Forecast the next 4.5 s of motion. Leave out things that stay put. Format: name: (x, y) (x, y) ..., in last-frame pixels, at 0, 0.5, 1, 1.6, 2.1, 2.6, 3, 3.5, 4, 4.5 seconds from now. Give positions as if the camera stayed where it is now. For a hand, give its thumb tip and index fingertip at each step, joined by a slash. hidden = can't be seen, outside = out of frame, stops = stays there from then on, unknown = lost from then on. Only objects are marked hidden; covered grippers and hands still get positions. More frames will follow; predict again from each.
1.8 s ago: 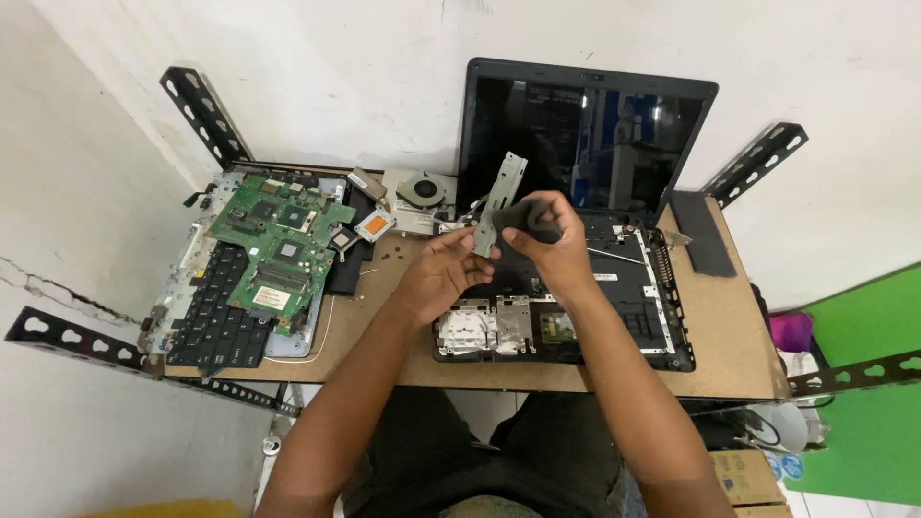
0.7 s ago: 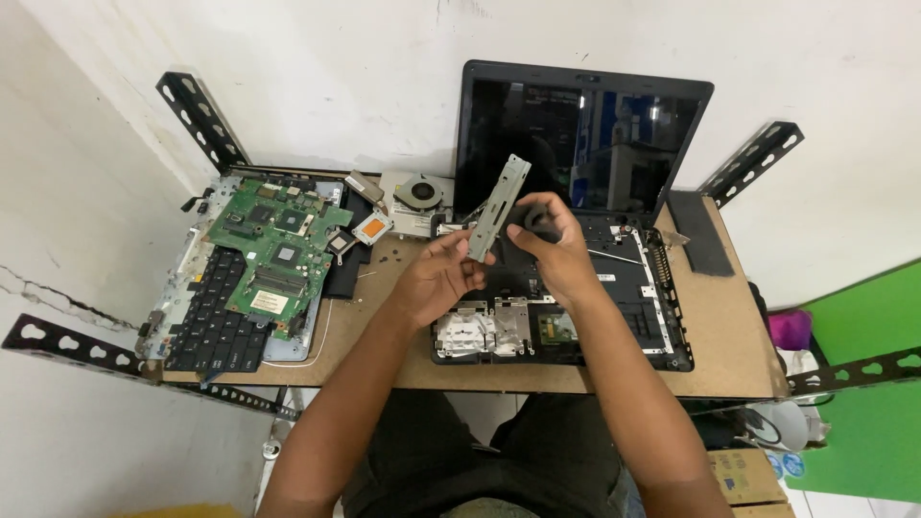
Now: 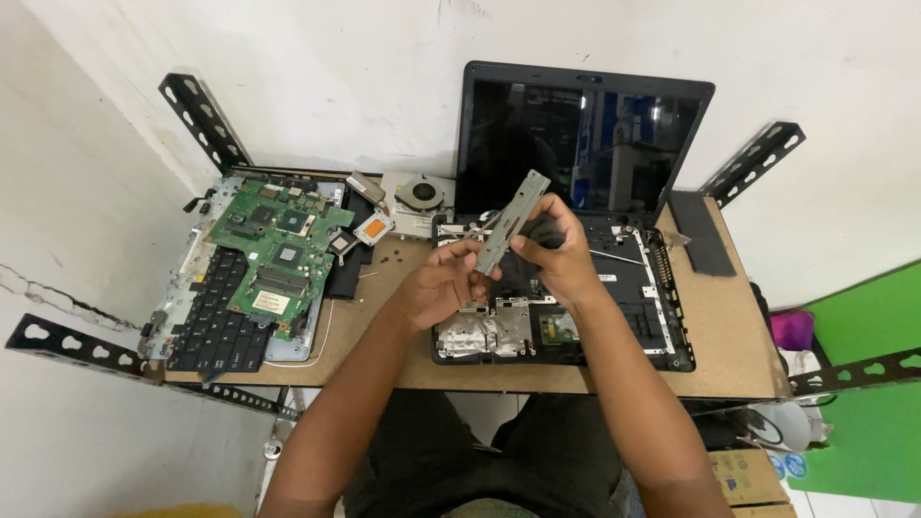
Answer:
silver metal bracket with ribbon cables: (512, 222) (510, 221) (507, 213) (503, 211) (474, 189) (468, 186) stops
dark gray cloth: (540, 230) (562, 218) (525, 236) (538, 224) (523, 247) (506, 243) (498, 243) (504, 242) (508, 246) (544, 234)
left hand: (473, 258)/(489, 251) (472, 255)/(487, 247) (481, 252)/(490, 243) (469, 245)/(480, 236) (445, 227)/(463, 222) (443, 227)/(457, 220) stops
right hand: (506, 236)/(532, 222) (542, 208)/(557, 190) (531, 207)/(528, 204) (527, 201)/(532, 202) (517, 259)/(515, 233) (495, 247)/(498, 234) (486, 250)/(489, 236) (493, 250)/(495, 238) (496, 249)/(491, 239) (525, 232)/(526, 213)

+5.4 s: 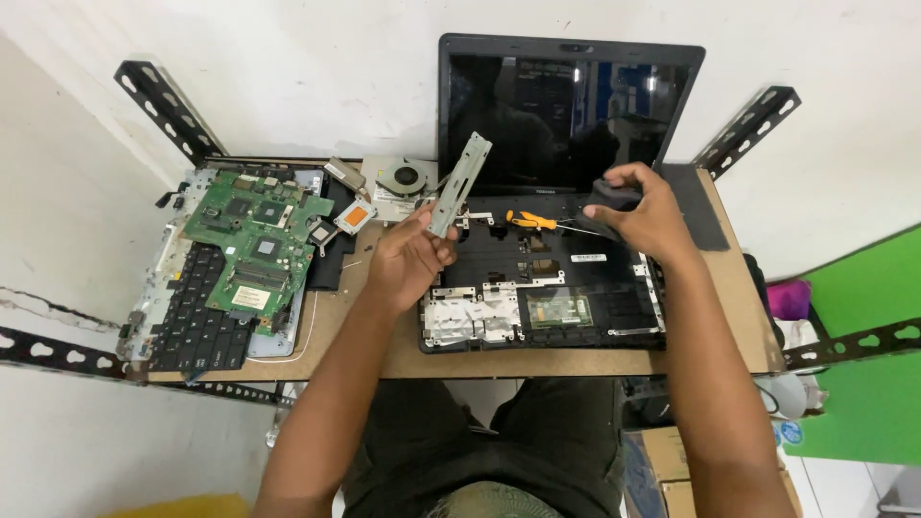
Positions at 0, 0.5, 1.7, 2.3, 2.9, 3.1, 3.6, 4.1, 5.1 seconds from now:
silver metal bracket with ribbon cables: (459, 184) (472, 199) (491, 232) (490, 238) (490, 234) (485, 227) (445, 184) (437, 180) (420, 168)
dark gray cloth: (614, 199) (610, 205) (608, 200) (608, 200) (608, 200) (608, 200) (603, 204) (588, 214) (459, 190)
left hand: (425, 216)/(442, 201) (430, 222)/(452, 208) (446, 236)/(467, 228) (447, 235)/(467, 227) (446, 232)/(471, 224) (443, 229)/(466, 223) (405, 207)/(427, 192) (397, 206)/(418, 186) (389, 203)/(403, 181)
right hand: (588, 212)/(607, 180) (611, 183)/(633, 160) (519, 187)/(498, 190) (508, 210)/(500, 194) (501, 202)/(507, 194) (503, 197)/(504, 190) (595, 200)/(607, 177) (576, 233)/(592, 201) (456, 177)/(465, 195)

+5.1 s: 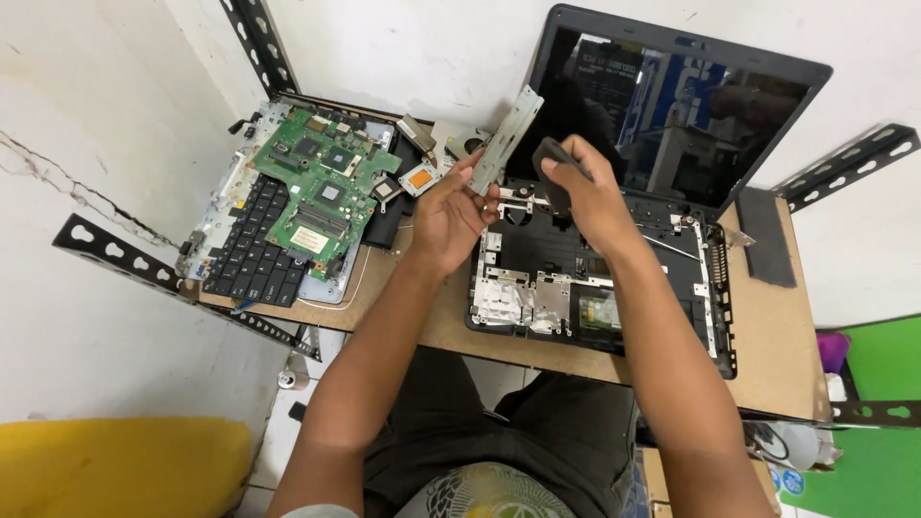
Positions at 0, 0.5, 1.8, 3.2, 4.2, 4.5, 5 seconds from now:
dark gray cloth: (554, 170) (516, 133) (556, 152) (576, 120) (518, 213) (514, 215) (519, 191)
left hand: (466, 171)/(483, 150) (474, 176)/(482, 147) (470, 176)/(484, 149) (479, 181)/(496, 158) (484, 184)/(495, 156) stops
right hand: (546, 156)/(552, 177) (512, 129)/(514, 136) (542, 157)/(546, 119) (581, 115)/(582, 131) (512, 213)/(523, 213) (515, 212)/(512, 213) (524, 194)/(527, 200)

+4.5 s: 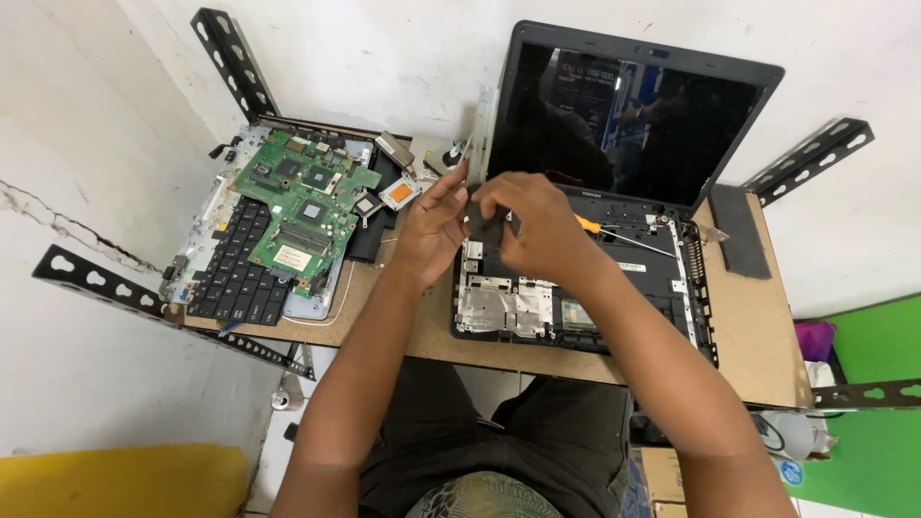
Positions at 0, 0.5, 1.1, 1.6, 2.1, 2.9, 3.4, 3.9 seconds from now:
silver metal bracket with ribbon cables: (482, 138) (485, 136) (491, 146) (499, 148) (484, 140) (503, 158) (512, 171) (526, 205)
dark gray cloth: (486, 223) (488, 200) (509, 194) (513, 188) (583, 176) (674, 194) (656, 197) (656, 197)
left hand: (463, 190)/(469, 169) (466, 192)/(473, 167) (467, 194)/(474, 168) (473, 198)/(480, 174) (463, 192)/(469, 167) (463, 194)/(477, 175) (465, 190)/(488, 178) (474, 199)/(501, 197)
right hand: (490, 220)/(486, 221) (497, 202)/(499, 208) (506, 189)/(513, 198) (511, 187)/(524, 190) (570, 187)/(584, 158) (674, 215)/(677, 171) (624, 182)/(641, 147) (568, 165)/(535, 172)

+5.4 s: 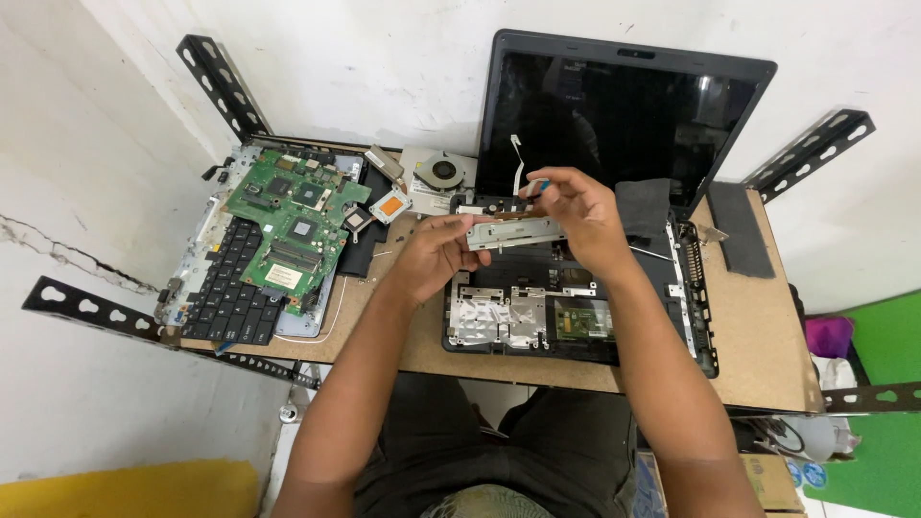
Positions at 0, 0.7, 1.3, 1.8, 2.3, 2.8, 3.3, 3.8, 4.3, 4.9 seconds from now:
silver metal bracket with ribbon cables: (517, 232) (511, 227) (511, 219) (497, 191) (507, 201) (510, 218) stops
left hand: (469, 219)/(492, 218) (462, 213)/(488, 214) (457, 208)/(488, 208) (443, 201)/(472, 191) (466, 215)/(485, 201) (474, 221)/(494, 210) stops
right hand: (542, 186)/(526, 172) (538, 202)/(519, 198) (531, 240)/(528, 196) (519, 250)/(512, 237) (536, 220)/(533, 204) (536, 206)/(535, 189) (538, 202)/(540, 192) (545, 195)/(540, 199) (535, 199)/(529, 205) (517, 212)/(525, 211)

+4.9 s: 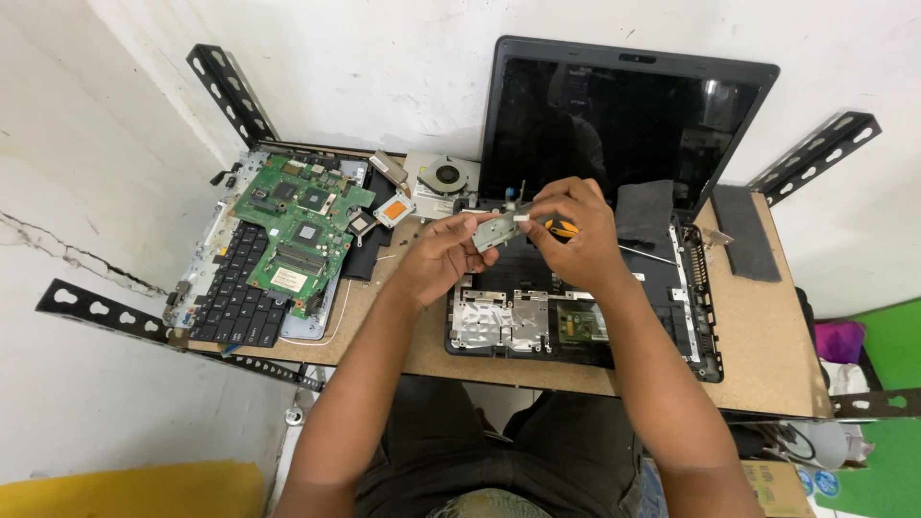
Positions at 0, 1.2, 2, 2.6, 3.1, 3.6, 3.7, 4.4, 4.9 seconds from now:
silver metal bracket with ribbon cables: (512, 226) (514, 205) (515, 206) (515, 211) (516, 205) (513, 205) (513, 204) (517, 218) (517, 220)
left hand: (474, 220)/(498, 215) (456, 212)/(485, 202) (459, 217)/(488, 207) (458, 214)/(486, 208) (460, 215)/(485, 206) (458, 212)/(483, 204) (459, 212)/(485, 202) (471, 221)/(496, 214) (475, 224)/(498, 216)
right hand: (519, 216)/(527, 215) (524, 224)/(544, 188) (508, 248)/(527, 236) (518, 257)/(527, 254) (518, 255)/(523, 252) (531, 253)/(539, 234) (531, 245)/(542, 226) (534, 215)/(534, 206) (537, 214)/(529, 210)

